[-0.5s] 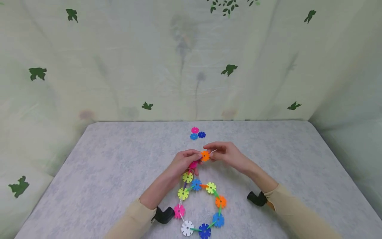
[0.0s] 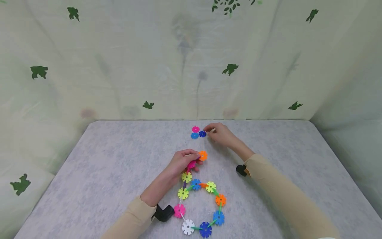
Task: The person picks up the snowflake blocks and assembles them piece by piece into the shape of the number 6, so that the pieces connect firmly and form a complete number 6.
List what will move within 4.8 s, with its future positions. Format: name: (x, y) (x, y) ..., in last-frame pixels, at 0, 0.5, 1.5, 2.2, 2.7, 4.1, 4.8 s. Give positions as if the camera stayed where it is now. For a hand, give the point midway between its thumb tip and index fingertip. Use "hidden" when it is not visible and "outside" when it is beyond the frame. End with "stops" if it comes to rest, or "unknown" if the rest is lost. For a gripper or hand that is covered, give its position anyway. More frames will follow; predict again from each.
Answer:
multicolored snowflake block assembly: (196, 185) (197, 186) (204, 188) stops
dark blue snowflake block: (202, 134) (206, 137) (212, 149) (210, 152) (211, 154) (209, 154) (207, 152)
pink snowflake block: (196, 129) (196, 129) (196, 129) (196, 129) (196, 129) (206, 138) (216, 146)
right hand: (200, 132) (201, 136) (208, 152) (207, 153) (200, 136) (201, 137) (211, 145)

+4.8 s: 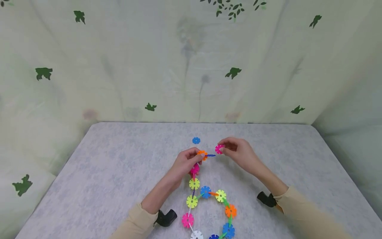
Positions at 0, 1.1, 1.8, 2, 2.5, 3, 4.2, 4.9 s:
pink snowflake block: (219, 149) (219, 159) stops
light blue snowflake block: (196, 140) (196, 140) (196, 140) (196, 140) (196, 141) (199, 142) (227, 153) (225, 158)
right hand: (213, 148) (213, 156) (197, 138) (193, 137) (191, 140) (195, 141) (222, 152) (221, 159)

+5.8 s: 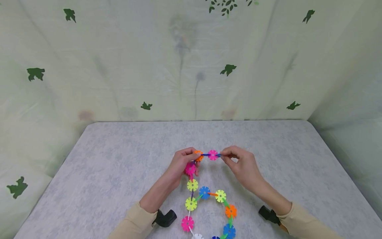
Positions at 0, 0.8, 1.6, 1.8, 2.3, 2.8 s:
multicolored snowflake block assembly: (204, 194) (205, 193) (202, 191) (201, 188) (197, 172) (197, 161)
dark blue snowflake block: (205, 155) (206, 153) (203, 153) (201, 151) (198, 139) (199, 133)
pink snowflake block: (213, 155) (213, 152) (210, 152) (208, 151) (204, 139) (204, 134)
light blue snowflake block: (220, 155) (221, 151) (217, 151) (216, 150) (211, 139) (210, 134)
left hand: (194, 158) (194, 157) (190, 155) (188, 153) (185, 141) (186, 134)
right hand: (216, 157) (215, 184) (211, 194) (209, 189) (205, 171) (204, 160)

